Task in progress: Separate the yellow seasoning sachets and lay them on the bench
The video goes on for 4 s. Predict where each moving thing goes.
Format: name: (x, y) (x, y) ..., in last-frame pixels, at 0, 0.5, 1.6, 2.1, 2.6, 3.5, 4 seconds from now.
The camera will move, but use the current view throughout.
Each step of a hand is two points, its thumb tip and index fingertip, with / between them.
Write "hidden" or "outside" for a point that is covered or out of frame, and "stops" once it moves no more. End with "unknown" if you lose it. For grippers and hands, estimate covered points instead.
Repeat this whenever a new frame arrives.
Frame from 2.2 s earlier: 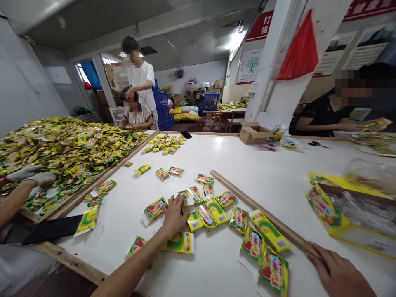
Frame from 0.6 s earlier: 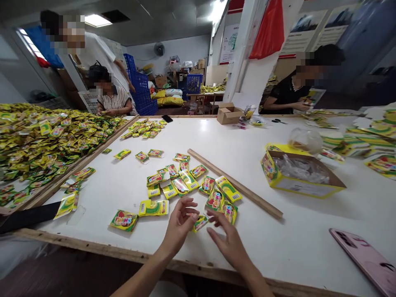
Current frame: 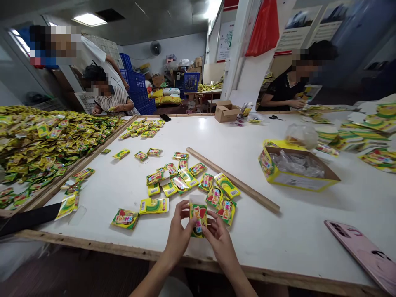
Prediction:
yellow-green seasoning sachet: (198, 219) (196, 237) (193, 240) hidden hidden hidden hidden
yellow-green seasoning sachet: (125, 219) (125, 219) (125, 219) (125, 219) (134, 219) (194, 237) (192, 239)
left hand: (195, 217)/(190, 202) (197, 230)/(195, 216) (192, 221)/(193, 222) (143, 214)/(138, 200) (141, 227)/(131, 207) (193, 237)/(189, 214) (192, 224)/(191, 217)
right hand: (203, 224)/(207, 212) (203, 224)/(200, 223) (197, 220)/(196, 223) unknown

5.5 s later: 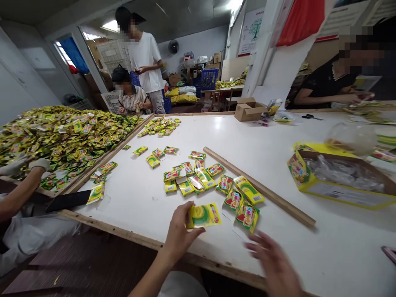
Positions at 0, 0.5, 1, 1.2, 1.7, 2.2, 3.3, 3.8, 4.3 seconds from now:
yellow-green seasoning sachet: (204, 215) (212, 226) (205, 227) (205, 228) (204, 227) (205, 225) (202, 231) (204, 237) (204, 235)
left hand: (202, 227)/(194, 203) (204, 222)/(202, 221) (199, 227)/(196, 229) (199, 227)/(197, 229) (198, 226)/(196, 228) (201, 225)/(196, 221) (203, 227)/(200, 213) (201, 220)/(199, 218) (204, 221)/(204, 220)
right hand: (250, 239)/(246, 228) (215, 223)/(215, 220) (208, 225)/(210, 223) (208, 226)/(209, 226) (205, 228)/(209, 224) (207, 226)/(211, 224) (210, 226)/(211, 214) (210, 219)/(211, 214) (208, 222)/(207, 220)

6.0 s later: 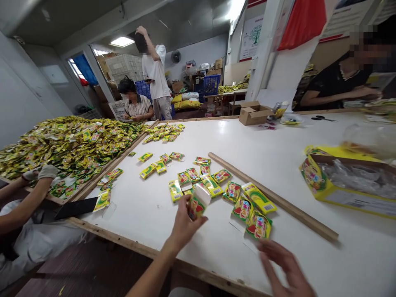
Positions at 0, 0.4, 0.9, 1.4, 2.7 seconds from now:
yellow-green seasoning sachet: (198, 202) (218, 245) (217, 255) stops
left hand: (205, 217)/(195, 197) (216, 247)/(207, 223) (216, 239)/(213, 230) (218, 235)/(218, 234) (217, 241)/(218, 237)
right hand: (251, 252)/(254, 238) (226, 241)/(227, 228) (223, 236)/(224, 229) (223, 237)/(221, 236) (223, 245)/(221, 239)

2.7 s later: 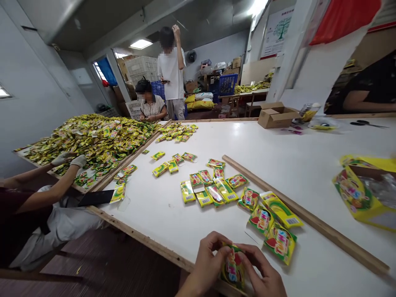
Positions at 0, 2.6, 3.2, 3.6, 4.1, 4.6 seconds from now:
yellow-green seasoning sachet: (187, 191) (227, 245) (227, 262) stops
left hand: (232, 249)/(232, 246) (224, 236)/(226, 231) (226, 252)/(225, 245) (228, 244)/(228, 238) (227, 240)/(230, 237) (228, 245)/(229, 241)
right hand: (239, 255)/(236, 248) (276, 278)/(276, 261) (235, 249)/(232, 241) (233, 243)/(231, 238) (232, 242)/(232, 239) (234, 247)/(230, 245)

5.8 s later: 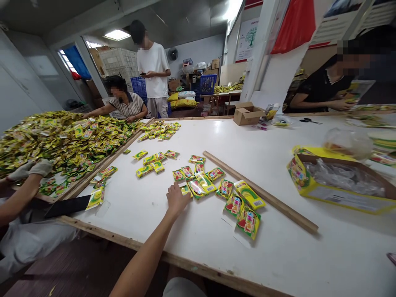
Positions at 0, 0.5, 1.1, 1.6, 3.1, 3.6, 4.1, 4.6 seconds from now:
yellow-green seasoning sachet: (185, 191) (186, 199) (218, 246) (216, 248) hidden hidden hidden hidden
yellow-green seasoning sachet: (196, 188) (196, 188) (196, 188) (196, 188) (197, 188) (203, 204) (220, 251) (222, 252)
left hand: (188, 193)/(179, 185) (189, 204)/(183, 200) (216, 239)/(210, 220) (215, 238)/(213, 229) (199, 192)/(195, 184) (201, 201)/(197, 198) (218, 238)/(217, 237) (220, 235)/(221, 231)

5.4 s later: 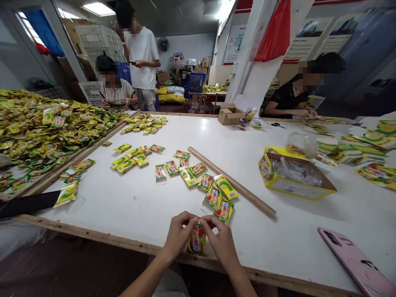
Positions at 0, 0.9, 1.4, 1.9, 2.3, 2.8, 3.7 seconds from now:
yellow-green seasoning sachet: (212, 197) (212, 197) (212, 197) (194, 199) (191, 227) (188, 233) (188, 235)
left hand: (198, 218)/(201, 221) (197, 221)/(198, 220) (204, 212)/(204, 203) (189, 193)/(195, 193) (187, 207)/(186, 198) (188, 222)/(186, 213) (190, 218)/(191, 217)

